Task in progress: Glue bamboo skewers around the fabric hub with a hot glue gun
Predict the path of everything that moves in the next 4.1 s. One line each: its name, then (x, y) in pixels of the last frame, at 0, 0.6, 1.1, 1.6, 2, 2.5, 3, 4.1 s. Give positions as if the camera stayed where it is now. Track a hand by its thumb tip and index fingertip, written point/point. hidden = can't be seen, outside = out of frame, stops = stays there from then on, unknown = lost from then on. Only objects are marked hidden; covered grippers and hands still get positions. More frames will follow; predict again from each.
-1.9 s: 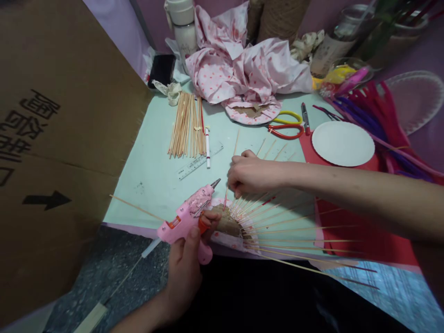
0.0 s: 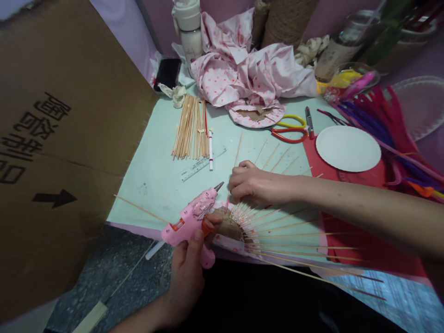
pink hot glue gun: (191, 219) (191, 220) (188, 222) (185, 223) (186, 223) (190, 223) (202, 221) (207, 227)
bamboo skewer: hidden hidden hidden hidden hidden (295, 75) (263, 119) (261, 116)
left hand: (202, 226)/(215, 226) (201, 225)/(215, 224) (196, 227)/(215, 226) (192, 226)/(213, 229) (192, 227)/(214, 227) (199, 235)/(210, 237) (208, 235)/(199, 257) (204, 244)/(200, 256)
right hand: (239, 198)/(239, 207) (246, 191)/(235, 202) (223, 148)/(220, 152) (199, 149)/(196, 144) (189, 140)/(193, 145) unknown

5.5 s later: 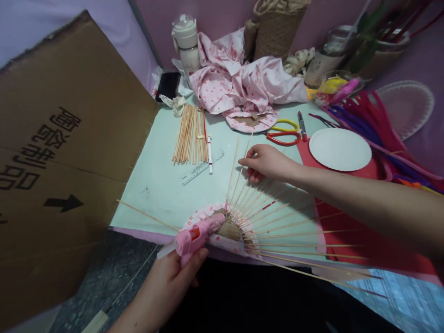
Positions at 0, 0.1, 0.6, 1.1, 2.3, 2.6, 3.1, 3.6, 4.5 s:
pink hot glue gun: (198, 235) (198, 235) (195, 231) (184, 226) (191, 216) stops
bamboo skewer: (242, 167) (239, 174) (236, 179) (235, 180) (241, 177) stops
left hand: (207, 247)/(204, 259) (206, 246)/(204, 259) (202, 240)/(205, 256) (191, 230)/(206, 232) (199, 218)/(214, 219) (200, 218)/(210, 233) (199, 219)/(213, 220) stops
right hand: (234, 163)/(246, 166) (238, 162)/(249, 165) (231, 186)/(231, 190) (230, 183)/(231, 185) (234, 196)/(241, 198) (234, 195)/(242, 197) (234, 194)/(238, 193) (245, 180)/(248, 184) (242, 186)/(243, 190)

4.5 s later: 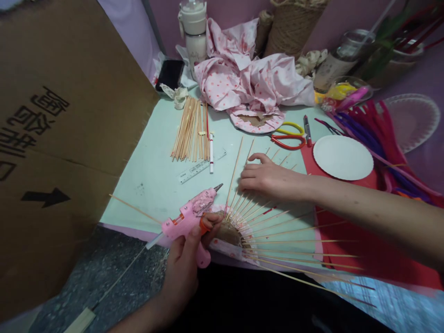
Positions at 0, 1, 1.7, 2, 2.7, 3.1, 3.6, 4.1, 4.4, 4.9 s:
pink hot glue gun: (189, 218) (190, 218) (189, 218) (190, 218) (191, 214) (192, 214) (192, 213) (189, 222) (198, 226) (196, 225)
bamboo skewer: (241, 177) (238, 175) (237, 173) (239, 175) (241, 177) (242, 177) (242, 176) (250, 181) stops
left hand: (199, 222)/(213, 223) (200, 221)/(211, 233) (201, 221)/(213, 225) (201, 221)/(216, 221) (204, 216)/(217, 215) (205, 215)/(220, 215) (204, 216)/(218, 220) (201, 229)/(211, 228) (207, 237)/(214, 235) (206, 233)/(214, 230)
right hand: (244, 189)/(244, 193) (239, 197)/(247, 197) (240, 195)/(248, 197) (238, 194)/(242, 195) (243, 181)/(236, 183) (239, 181)/(239, 182) (237, 189)/(238, 186) (256, 219)/(245, 194) (271, 246)/(263, 214) (257, 220)/(259, 193)

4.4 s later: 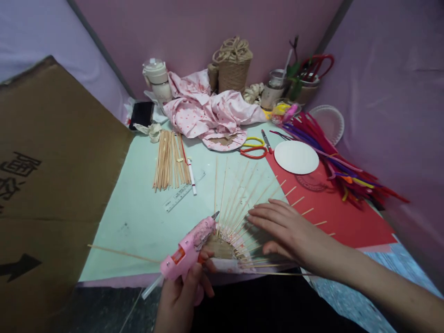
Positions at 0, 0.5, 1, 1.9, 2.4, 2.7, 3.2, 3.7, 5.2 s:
pink hot glue gun: (189, 252) (188, 252) (190, 248) (186, 248) (176, 247) (176, 254) (185, 254) (186, 254) (136, 199)
left hand: (199, 259)/(208, 257) (199, 256)/(207, 251) (200, 253)/(208, 248) (198, 252)/(208, 241) (188, 251)/(202, 249) (187, 259)/(200, 258) (196, 269)/(197, 276) (198, 266)/(199, 247) (175, 227)/(165, 209)
right hand: (259, 250)/(247, 222) (244, 229)/(240, 204) (225, 223)/(226, 199) (229, 227)/(222, 214) (267, 223)/(257, 205) (264, 236)/(254, 218) (251, 247)/(243, 230) (251, 249)/(244, 231) (299, 176)/(289, 169)

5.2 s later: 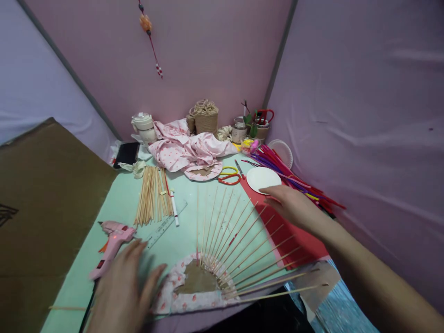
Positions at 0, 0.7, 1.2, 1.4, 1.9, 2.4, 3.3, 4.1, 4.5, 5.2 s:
white pen: (174, 208) (174, 208) (182, 210) (186, 211) (224, 249) (214, 236) (182, 197) stops
left hand: (158, 263)/(148, 245) (199, 301)/(196, 262) unknown
right hand: (266, 198)/(257, 193) (222, 179)/(220, 174) (222, 189)/(219, 184) (227, 198)/(221, 189) (238, 263)/(228, 254) (234, 252)/(227, 238) (247, 233)/(240, 229) (222, 250)/(204, 243) (215, 238)/(197, 241) (224, 279)/(199, 248)

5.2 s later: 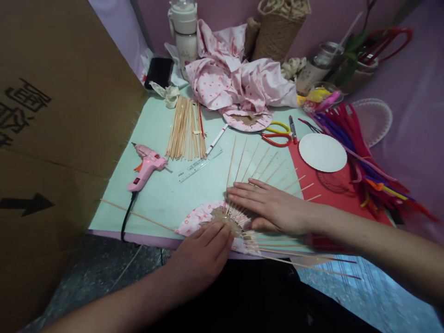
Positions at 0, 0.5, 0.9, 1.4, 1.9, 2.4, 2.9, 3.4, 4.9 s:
left hand: (225, 248)/(233, 236) (226, 247)/(234, 237) (231, 252)/(235, 241) (226, 251)/(232, 238) (225, 249)/(232, 237) (225, 249)/(232, 237) (224, 247)/(232, 236) (225, 248)/(232, 238) (218, 218)/(225, 210)
right hand: (249, 231)/(228, 197) (259, 193)/(244, 168) (257, 180)/(249, 182) (241, 184)/(241, 184) (240, 185)/(245, 186) (238, 196)/(245, 187) (238, 196)/(248, 186) (238, 195)/(248, 186) (256, 205)/(252, 191)

